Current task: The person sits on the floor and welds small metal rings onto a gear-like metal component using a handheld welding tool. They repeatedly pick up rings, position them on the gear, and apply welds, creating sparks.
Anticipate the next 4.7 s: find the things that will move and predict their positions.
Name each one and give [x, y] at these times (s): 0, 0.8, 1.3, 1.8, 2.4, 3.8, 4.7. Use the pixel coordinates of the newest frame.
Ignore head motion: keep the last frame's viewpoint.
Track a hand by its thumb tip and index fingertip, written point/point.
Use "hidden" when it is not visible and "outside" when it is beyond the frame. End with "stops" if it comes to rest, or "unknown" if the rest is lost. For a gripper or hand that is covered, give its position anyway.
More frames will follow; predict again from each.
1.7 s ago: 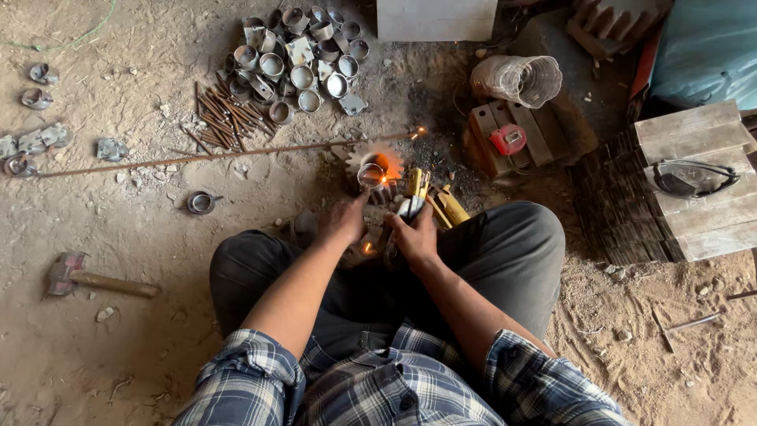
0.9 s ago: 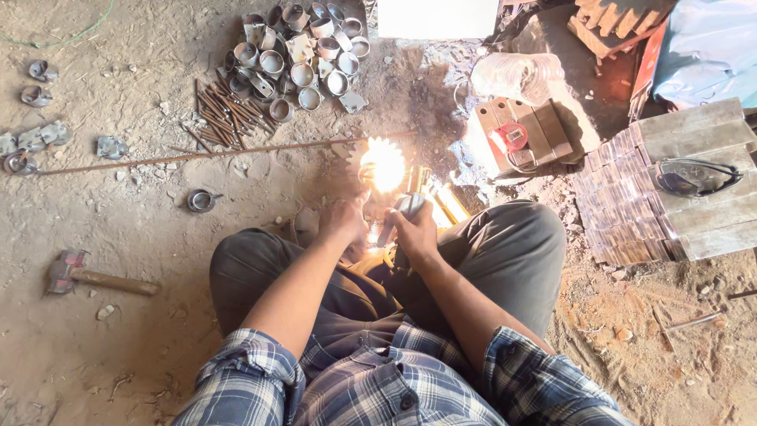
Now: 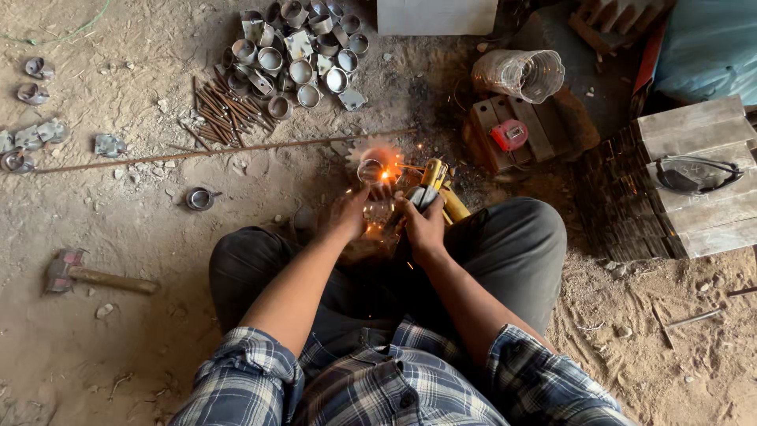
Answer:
left hand: [355, 211]/[368, 186] [347, 215]/[366, 182] [344, 216]/[365, 183] [344, 213]/[366, 182] [349, 176]/[360, 166] [367, 186]/[365, 185] [355, 175]/[359, 183]

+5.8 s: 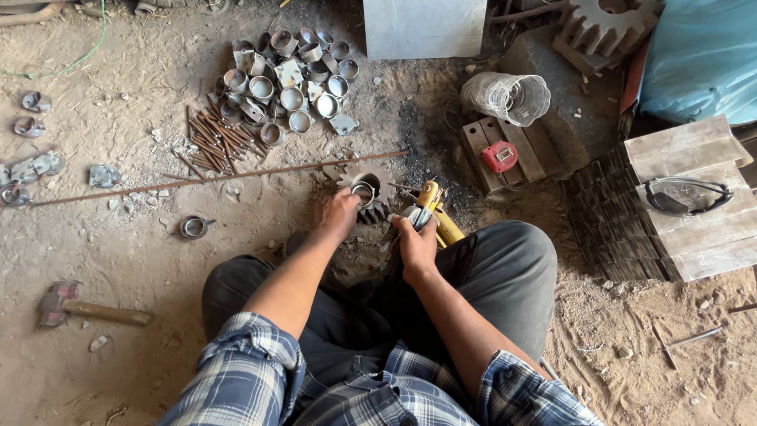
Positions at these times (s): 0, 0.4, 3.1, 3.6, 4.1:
yellow welding electrode holder: [423, 206] [418, 206] hidden [375, 182] [354, 185]
small metal ring: [362, 194] [377, 177] stops
left hand: [349, 204]/[353, 208] [356, 223]/[356, 218] [616, 261]/[596, 249] [396, 207]/[389, 214] [367, 219]/[365, 223]

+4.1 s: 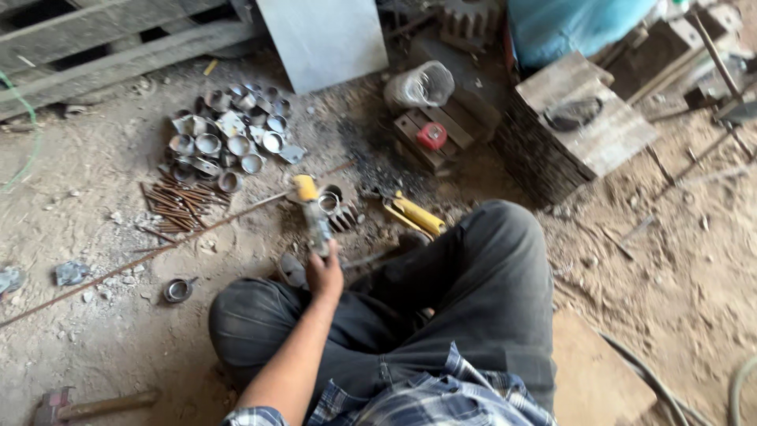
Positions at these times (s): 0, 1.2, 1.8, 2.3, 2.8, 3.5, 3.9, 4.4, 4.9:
yellow welding electrode holder: [313, 215] [375, 207] stops
left hand: [333, 241]/[333, 246] [342, 260]/[343, 246] [313, 242]/[321, 208] [315, 240]/[323, 210] [315, 240]/[322, 212] [316, 244]/[323, 215] [316, 246]/[322, 216] [331, 268]/[331, 247] [336, 263]/[335, 252]

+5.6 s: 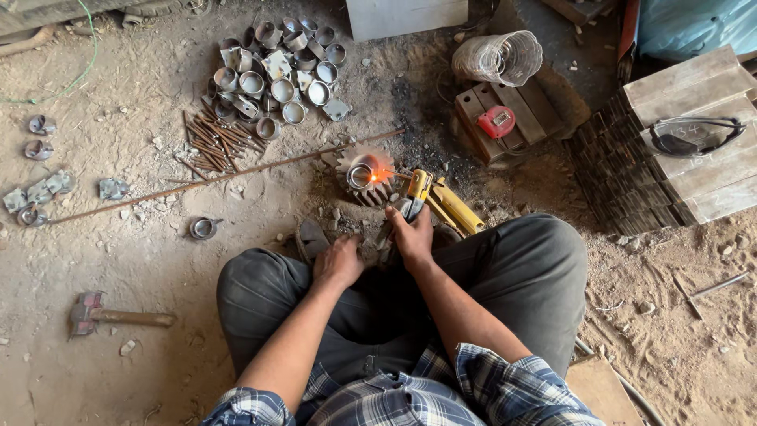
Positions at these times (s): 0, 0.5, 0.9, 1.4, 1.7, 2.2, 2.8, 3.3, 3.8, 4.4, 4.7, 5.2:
yellow welding electrode holder: [414, 196] [416, 196] [411, 197] [410, 199] [422, 194] [415, 195] [411, 195] [414, 197] [421, 197] [439, 203] [454, 188] [458, 191]
left hand: [364, 255]/[360, 235] [373, 255]/[360, 236] [365, 254]/[364, 239] [365, 252]/[364, 241] [365, 252]/[364, 241] [363, 254]/[363, 241] [359, 255]/[361, 240] [361, 256]/[362, 242] [360, 259]/[364, 251] [363, 268]/[363, 257] [301, 271]/[294, 251] [272, 268]/[268, 256]
right hand: [390, 208]/[404, 206] [391, 209]/[403, 206] [389, 210]/[399, 205] [393, 216]/[398, 206] [396, 207]/[404, 202] [392, 206]/[402, 204] [388, 209]/[400, 206] [390, 209]/[401, 206] [398, 207]/[404, 206] [424, 197]/[428, 200] [442, 180]/[449, 189] [465, 170]/[474, 184]

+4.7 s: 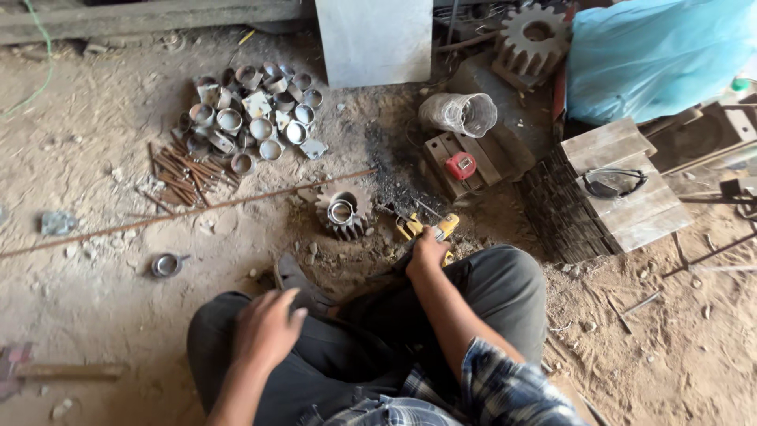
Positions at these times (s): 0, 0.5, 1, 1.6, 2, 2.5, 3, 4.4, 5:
small metal ring: [341, 212] [341, 212] [341, 212] [347, 215] [349, 213] [341, 226] [213, 247] [165, 256] [165, 256]
left hand: [303, 312]/[295, 291] [270, 309]/[265, 296] [297, 284]/[295, 274] [334, 221]/[338, 224] [334, 219]/[338, 225] [330, 230]/[329, 228] [203, 245]/[205, 253] [261, 292]/[257, 291] [265, 290]/[260, 289]
right hand: [428, 225]/[434, 234] [449, 217]/[455, 230] [488, 223]/[500, 203] [484, 240]/[491, 228] [485, 240]/[491, 230] [486, 242]/[492, 232] [491, 245]/[496, 238] [469, 251]/[478, 231] [469, 250]/[479, 233]

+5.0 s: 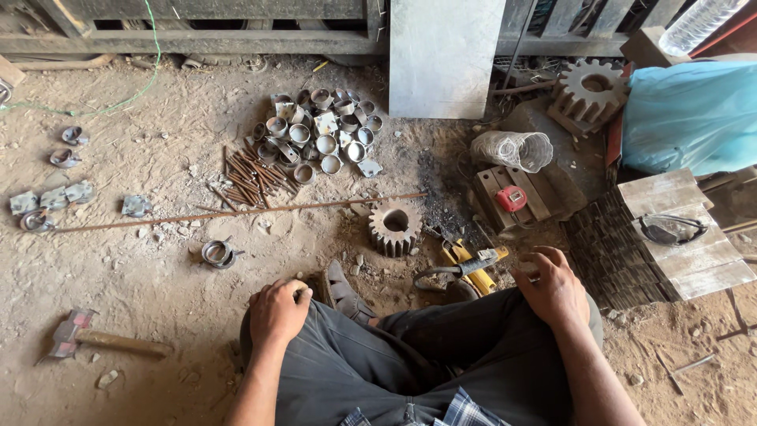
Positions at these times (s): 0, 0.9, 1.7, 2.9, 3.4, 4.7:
small flat metal plate: [369, 168] [369, 168] [361, 161] [440, 207] [417, 239] [398, 226]
left hand: [309, 290]/[303, 289] [328, 290]/[316, 292] [333, 292]/[320, 287] [319, 288]/[307, 286] [336, 292]/[315, 288] [331, 290]/[318, 289]
right hand: [513, 272]/[524, 258] [438, 215]/[443, 202] [356, 172]/[374, 150] [428, 214]/[448, 184] [414, 249]/[414, 213] [396, 236]/[393, 205]

